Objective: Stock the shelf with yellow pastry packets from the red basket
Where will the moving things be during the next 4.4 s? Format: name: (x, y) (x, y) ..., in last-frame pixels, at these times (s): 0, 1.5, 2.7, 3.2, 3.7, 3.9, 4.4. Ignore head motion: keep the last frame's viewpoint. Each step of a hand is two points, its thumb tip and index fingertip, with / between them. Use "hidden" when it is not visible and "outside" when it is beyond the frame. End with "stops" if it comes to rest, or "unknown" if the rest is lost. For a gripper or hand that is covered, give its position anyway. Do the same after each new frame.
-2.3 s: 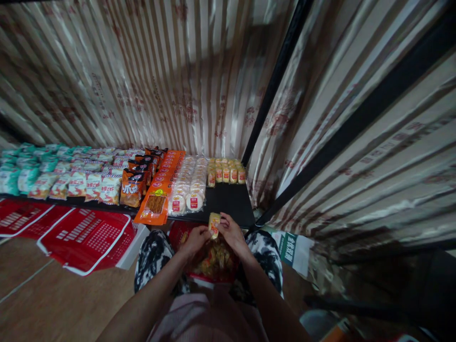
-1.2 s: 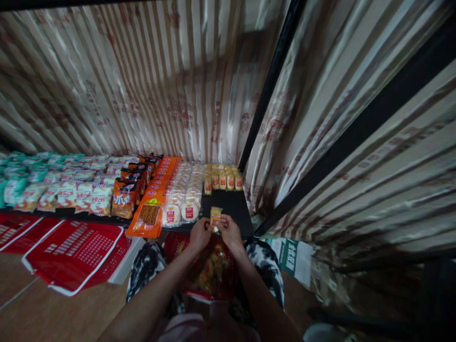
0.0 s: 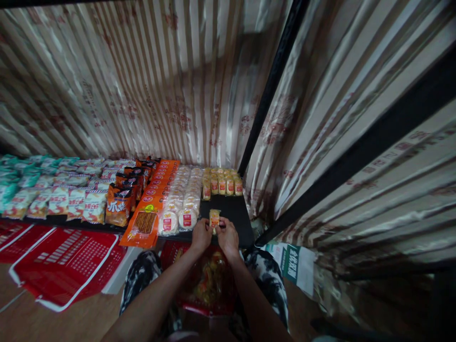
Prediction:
yellow pastry packet: (214, 220) (217, 204) (215, 190) stops
left hand: (210, 227)/(211, 225) (214, 210)/(213, 204) (213, 198)/(213, 195) (213, 198)/(216, 197) (214, 202)/(218, 201) (215, 207)/(218, 206) (212, 225)/(215, 226)
right hand: (218, 226)/(217, 220) (221, 212)/(221, 202) (219, 199)/(220, 191) (219, 201)/(218, 193) (218, 204)/(215, 197) (218, 209)/(214, 202) (216, 228)/(211, 219)

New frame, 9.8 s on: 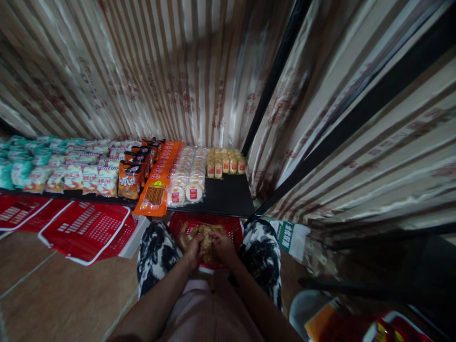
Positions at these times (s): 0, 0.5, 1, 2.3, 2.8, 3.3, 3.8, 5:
yellow pastry packet: (206, 240) (207, 241) (208, 238) (215, 227) (215, 229) (218, 231) (218, 227) (223, 202)
right hand: (216, 240)/(208, 235) (218, 238)/(211, 233) (219, 243)/(211, 232) (223, 231)/(216, 226) (224, 229)/(220, 228) (225, 223)/(223, 219) (220, 219)/(221, 212) (226, 205)/(225, 199)

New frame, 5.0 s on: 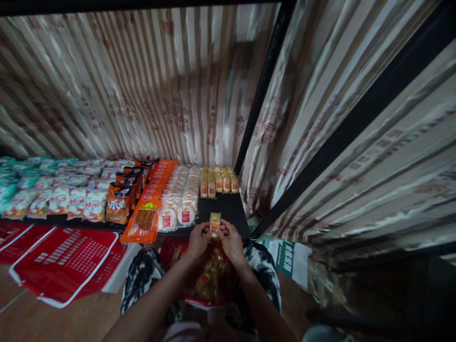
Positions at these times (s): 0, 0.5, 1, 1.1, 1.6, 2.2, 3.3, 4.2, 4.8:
yellow pastry packet: (215, 225) (217, 218) (219, 213) (219, 212) (220, 205) (223, 198) (220, 189) stops
left hand: (211, 232)/(212, 226) (215, 225)/(215, 220) (215, 219)/(217, 213) (215, 219)/(217, 213) (218, 212)/(219, 205) (220, 202)/(220, 199) (219, 196)/(218, 192) (219, 197)/(221, 195) (219, 201)/(222, 199)
right hand: (218, 229)/(218, 222) (221, 225)/(220, 218) (224, 221)/(222, 212) (224, 220)/(222, 211) (224, 213)/(224, 203) (226, 205)/(226, 196) (223, 197)/(224, 189) (223, 199)/(221, 191) (222, 202)/(219, 196)

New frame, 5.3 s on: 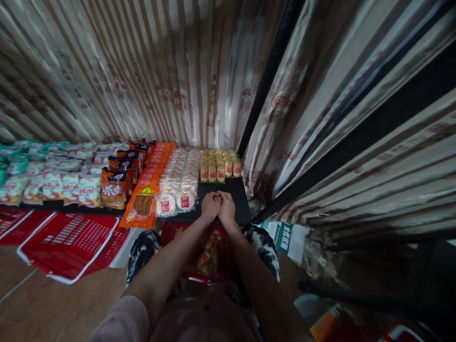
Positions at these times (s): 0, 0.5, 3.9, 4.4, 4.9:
left hand: (217, 197)/(220, 197) (211, 215)/(216, 214) (200, 253)/(203, 245) (200, 250)/(202, 241) (198, 251)/(204, 245)
right hand: (220, 199)/(216, 192) (216, 216)/(211, 209) (213, 252)/(207, 249) (209, 251)/(207, 247) (206, 254)/(206, 239)

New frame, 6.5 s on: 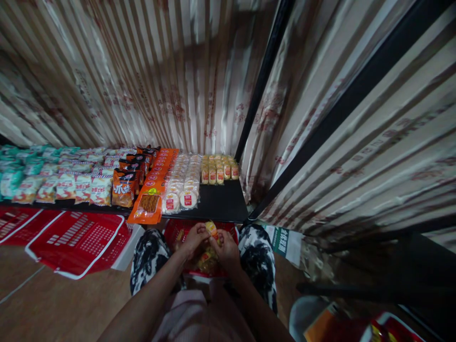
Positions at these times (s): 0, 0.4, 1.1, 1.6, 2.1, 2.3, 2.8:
yellow pastry packet: (212, 229) (215, 223) (222, 212) (225, 205) (227, 201) (228, 199) (230, 193)
right hand: (213, 237)/(216, 234) (215, 231)/(218, 225) (223, 219)/(225, 211) (226, 212)/(228, 207) (227, 207)/(229, 202) (228, 205)/(231, 200) (230, 199)/(233, 192)

